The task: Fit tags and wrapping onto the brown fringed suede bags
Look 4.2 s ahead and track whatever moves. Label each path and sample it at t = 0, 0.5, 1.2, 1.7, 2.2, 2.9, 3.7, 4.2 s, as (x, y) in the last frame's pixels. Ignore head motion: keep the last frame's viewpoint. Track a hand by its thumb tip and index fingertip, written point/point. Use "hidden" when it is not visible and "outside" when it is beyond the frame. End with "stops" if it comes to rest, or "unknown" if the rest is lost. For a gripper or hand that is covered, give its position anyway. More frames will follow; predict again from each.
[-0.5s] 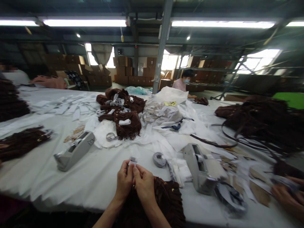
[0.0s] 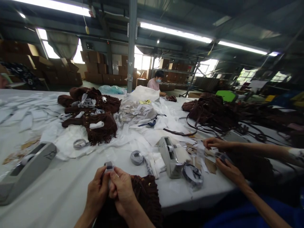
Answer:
brown fringed suede bag: (135, 203) (135, 203) (135, 203) (135, 203) (135, 203) (131, 216) (130, 222) (109, 209)
coiled strap in grey-white wrapping: (109, 168) (107, 170) (104, 174) (105, 177) (106, 179) (98, 181) (105, 183) (105, 183)
left hand: (110, 171)/(110, 168) (106, 172)/(106, 163) (104, 176)/(106, 155) unknown
right hand: (112, 170)/(109, 170) (107, 174)/(106, 174) (102, 182)/(97, 177) unknown

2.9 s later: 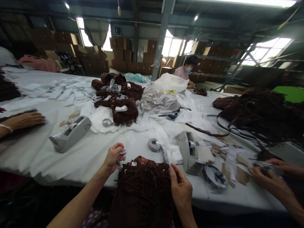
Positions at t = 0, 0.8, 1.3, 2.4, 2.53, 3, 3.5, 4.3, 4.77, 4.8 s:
brown fringed suede bag: (143, 193) (142, 197) (128, 180) (129, 174) (126, 175) (129, 170) (134, 169) stops
coiled strap in grey-white wrapping: (121, 156) (126, 160) (126, 160) hidden hidden hidden hidden hidden hidden hidden
left hand: (125, 148)/(124, 147) (147, 185)/(153, 169) (135, 153)/(139, 152) (125, 158)/(128, 157) (124, 158)/(128, 157) (125, 158)/(130, 152) stops
right hand: (172, 169)/(171, 164) (163, 144)/(164, 140) (142, 158)/(142, 169) (131, 159)/(130, 163) (130, 158)/(130, 163) (130, 157)/(130, 164) (169, 127)/(171, 127) (178, 127)/(176, 128) unknown

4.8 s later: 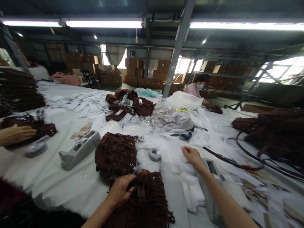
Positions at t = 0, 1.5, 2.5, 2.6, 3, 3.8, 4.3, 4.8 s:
brown fringed suede bag: (142, 201) (131, 195) (134, 223) (133, 222) outside outside (135, 227) outside
white wrapping sheet: hidden (147, 201) (143, 207) (142, 206) (146, 209) (137, 201) (137, 199) (133, 200)
left hand: (130, 187)/(137, 178) (136, 204)/(137, 197) (142, 194)/(143, 195) (140, 194)/(143, 196) (142, 200)/(145, 195) (143, 192)/(141, 192) (141, 185)/(138, 188) (139, 184)/(135, 189)

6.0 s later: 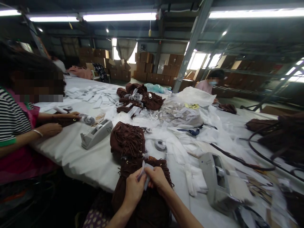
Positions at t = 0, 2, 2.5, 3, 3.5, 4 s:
brown fringed suede bag: (143, 193) (139, 181) (143, 190) (142, 191) (141, 198) (140, 196)
white wrapping sheet: (145, 174) (142, 183) (144, 184) (143, 185) (143, 183) (146, 183)
left hand: (145, 173)/(148, 167) (144, 182)/(141, 183) (146, 185)/(143, 183) (145, 185)/(143, 183) (147, 185)/(145, 183) (146, 185)/(148, 182)

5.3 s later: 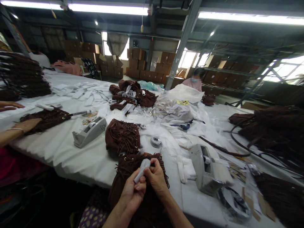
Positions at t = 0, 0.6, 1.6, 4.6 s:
brown fringed suede bag: (139, 186) (139, 184) (147, 167) (117, 99)
brown fringed suede bag: (123, 137) (123, 137) (123, 137) (139, 173)
white wrapping sheet: (142, 170) (142, 173) (116, 89) (116, 89)
left hand: (140, 170)/(143, 169) (141, 172)/(144, 174) (137, 161)/(137, 161) unknown
right hand: (144, 167)/(150, 163) (146, 173)/(147, 166) (162, 151)/(162, 148) (155, 153)/(152, 160)

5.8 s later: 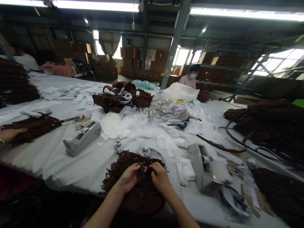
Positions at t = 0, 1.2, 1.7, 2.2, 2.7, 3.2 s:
right hand: (155, 171)/(148, 169) (140, 170)/(138, 179) (152, 170)/(149, 180) (145, 164)/(146, 165) (143, 158)/(144, 168) (143, 157)/(145, 167)

